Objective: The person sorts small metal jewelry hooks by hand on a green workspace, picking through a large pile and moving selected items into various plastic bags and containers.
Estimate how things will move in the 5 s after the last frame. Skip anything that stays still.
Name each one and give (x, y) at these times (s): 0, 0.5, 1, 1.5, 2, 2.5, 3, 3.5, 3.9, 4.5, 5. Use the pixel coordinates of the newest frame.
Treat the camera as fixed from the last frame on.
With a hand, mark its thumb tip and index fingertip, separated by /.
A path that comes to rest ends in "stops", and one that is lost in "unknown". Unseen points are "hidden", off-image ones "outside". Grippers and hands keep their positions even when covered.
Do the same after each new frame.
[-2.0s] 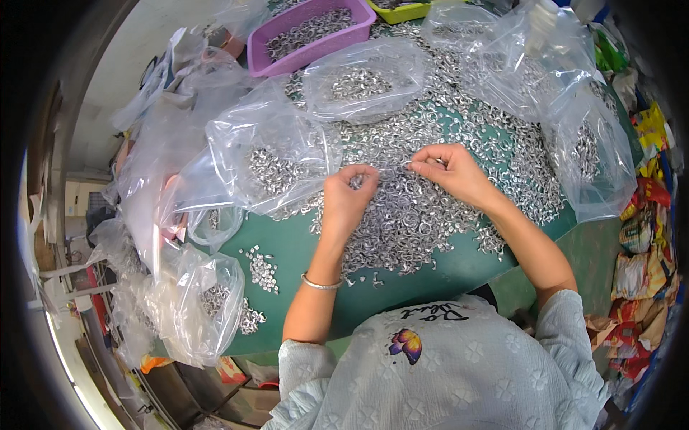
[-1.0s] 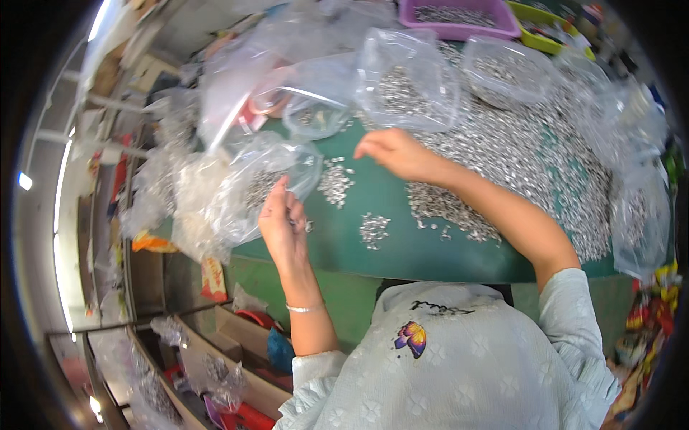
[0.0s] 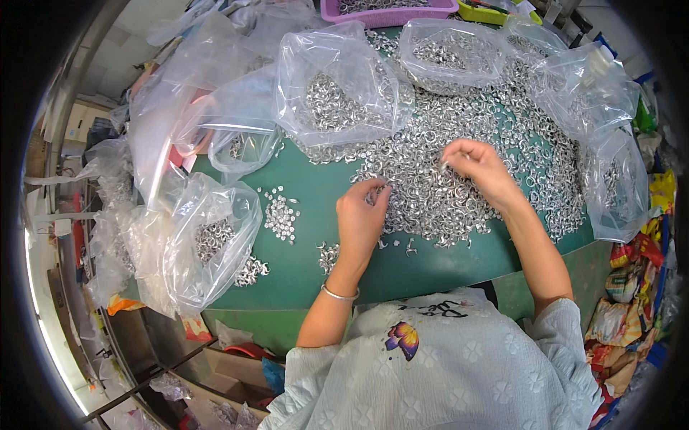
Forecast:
handful of silver metal hooks: (372, 196) (359, 185) (349, 188) (354, 192) (364, 213) (428, 203) (515, 204) (617, 178) hidden hidden hidden
small bunch of silver metal hooks: (449, 162) (443, 154) (437, 147) (430, 139) (411, 145) hidden hidden hidden hidden hidden hidden
left hand: (386, 190)/(380, 184) (371, 180)/(365, 173) (365, 178)/(363, 171) (368, 185)/(367, 183) (359, 186)/(370, 185) (413, 177)/(431, 166) (515, 199)/(540, 172) (369, 198)/(366, 176) (358, 186)/(353, 169) (369, 168)/(374, 158) (206, 242)/(210, 226)
right hand: (448, 159)/(445, 164) (432, 146)/(430, 137) (399, 159)/(395, 153) (430, 125)/(414, 123) (393, 150)/(396, 148) (468, 187)/(454, 163) (510, 183)/(498, 173) (632, 167)/(625, 159) (580, 155)/(585, 145) (406, 154)/(405, 149) (394, 234)/(377, 210)

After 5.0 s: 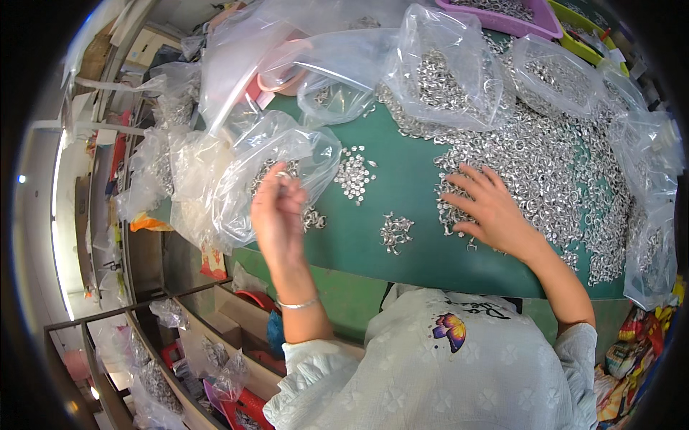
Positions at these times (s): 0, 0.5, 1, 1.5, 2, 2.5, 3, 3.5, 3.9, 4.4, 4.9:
left hand: (272, 178)/(281, 163) (256, 180)/(250, 166) (484, 219)/(496, 191) (470, 197)/(471, 177) (440, 172)/(446, 156) (469, 205)/(475, 190) (492, 211)/(511, 195) (488, 187)/(495, 164) (482, 187)/(490, 170) (499, 185)/(507, 171) (520, 169)/(521, 140)
right hand: (460, 225)/(452, 197) (494, 198)/(497, 176) (519, 191)/(523, 176) (551, 181)/(553, 175) (522, 201)/(530, 183) (563, 180)/(567, 172) (531, 208)/(535, 186) (519, 180)/(523, 169) (549, 164)/(548, 163) (535, 149)/(537, 145) (576, 160)/(578, 177)

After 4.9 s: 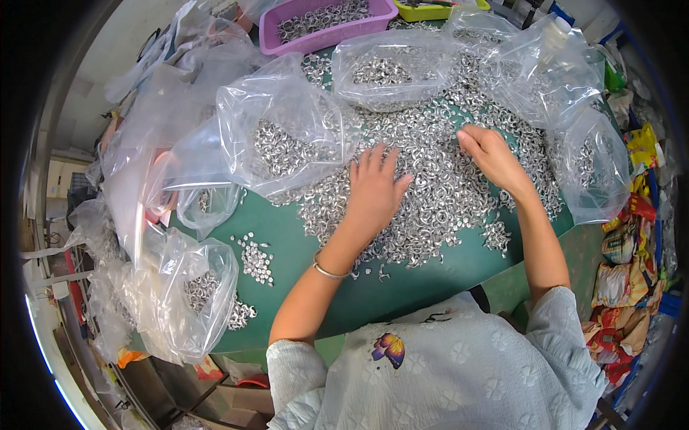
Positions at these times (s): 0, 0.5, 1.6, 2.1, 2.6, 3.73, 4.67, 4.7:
left hand: (402, 176)/(390, 148) (399, 237)/(405, 211) (401, 229)/(406, 210) (387, 238)/(389, 223) (400, 238)/(410, 225) (448, 224)/(453, 204) (469, 222)/(473, 208) (468, 222)/(472, 208)
right hand: (456, 135)/(467, 149) (443, 194)/(443, 169) (430, 234)/(431, 215) (463, 208)/(463, 200) (449, 227)/(459, 222) (479, 216)/(479, 209) (481, 194)/(488, 193) (481, 195)/(488, 196)

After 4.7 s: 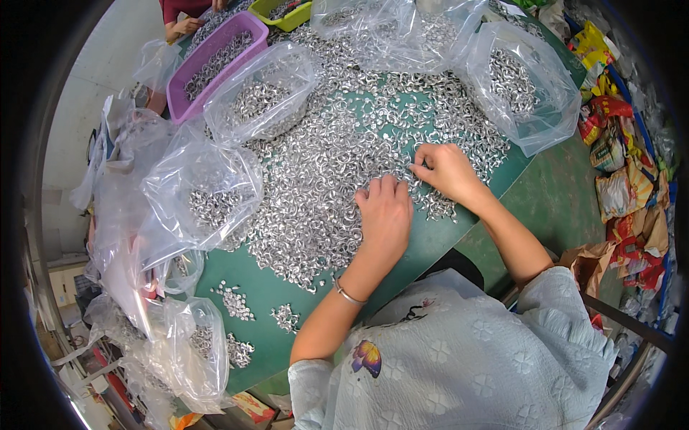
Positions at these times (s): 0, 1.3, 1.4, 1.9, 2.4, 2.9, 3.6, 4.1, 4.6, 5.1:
handful of silver metal hooks: hidden (379, 185) (379, 186) (378, 179) (377, 172) (375, 165) (377, 213) (378, 221) (362, 230) (333, 257)
small bunch of silver metal hooks: hidden (437, 165) (439, 155) (444, 151) (448, 146) (434, 153) (428, 151) (423, 149) hidden hidden
left hand: (407, 201)/(405, 185) (381, 188)/(383, 171) (385, 189)/(386, 173) (392, 179)/(389, 173) (408, 187)/(404, 179) (373, 157)/(382, 158) (376, 199)/(384, 186) (370, 205)/(384, 192) (356, 205)/(371, 206) (330, 242)/(340, 229)
right hand: (413, 168)/(422, 166) (419, 169)/(425, 168) (421, 156)/(425, 158) (422, 168)/(421, 160) (430, 148)/(433, 145) (426, 153)/(427, 147) (428, 159)/(421, 152) (435, 138)/(418, 134) (357, 185)/(344, 166) (384, 163)/(376, 144)

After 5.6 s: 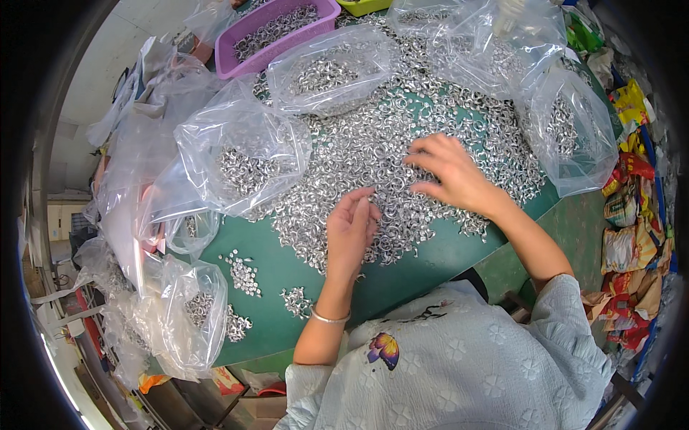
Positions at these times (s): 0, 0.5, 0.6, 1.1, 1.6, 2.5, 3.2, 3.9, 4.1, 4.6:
handful of silver metal hooks: (361, 215) (342, 236) (338, 240) (320, 261) (326, 264) (337, 270) (355, 269) (355, 238) (355, 229) (356, 205)
left hand: (368, 201)/(375, 192) (388, 214)/(381, 200) (373, 214)/(369, 203) (314, 237)/(319, 225) (362, 261)/(348, 252) (328, 250)/(340, 249) (359, 239)/(372, 233) (398, 177)/(387, 172) (391, 180)/(384, 172) (352, 183)/(357, 189)
right hand: (417, 186)/(413, 163) (432, 147)/(432, 130) (437, 150)/(436, 131) (381, 228)/(367, 194) (371, 173)/(366, 149) (428, 204)/(428, 197) (448, 159)/(436, 162) (406, 171)/(417, 167) (407, 174)/(416, 167) (401, 193)/(393, 174)

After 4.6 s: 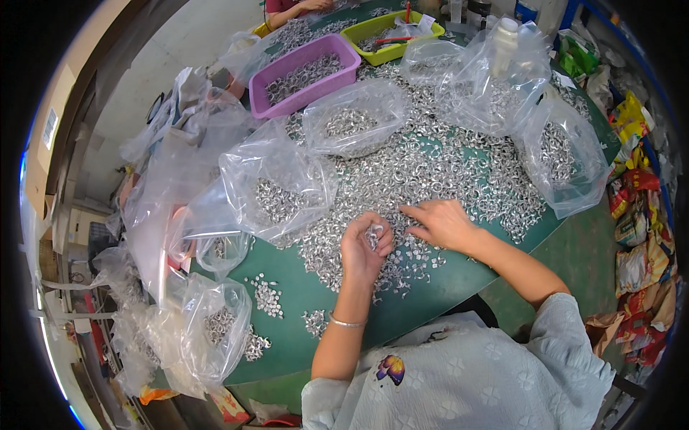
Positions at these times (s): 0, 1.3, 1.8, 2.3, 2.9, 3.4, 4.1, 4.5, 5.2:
handful of silver metal hooks: (374, 235) (368, 244) (362, 208) (375, 243) hidden hidden (330, 290) (355, 278) hidden
left hand: (371, 217)/(375, 222) (365, 220)/(380, 218) (369, 204)/(364, 199) (384, 236)/(384, 234) (359, 227)/(358, 217) (363, 218)/(360, 211) (327, 270)/(336, 263) (367, 267)/(352, 259) (371, 281)/(363, 271)
right hand: (413, 227)/(406, 210) (400, 224)/(387, 202) (441, 220)/(437, 212) (438, 209)/(436, 201) (410, 218)/(409, 209) (442, 183)/(436, 183) (431, 191)/(432, 193) (388, 229)/(392, 219) (378, 263)/(374, 247)

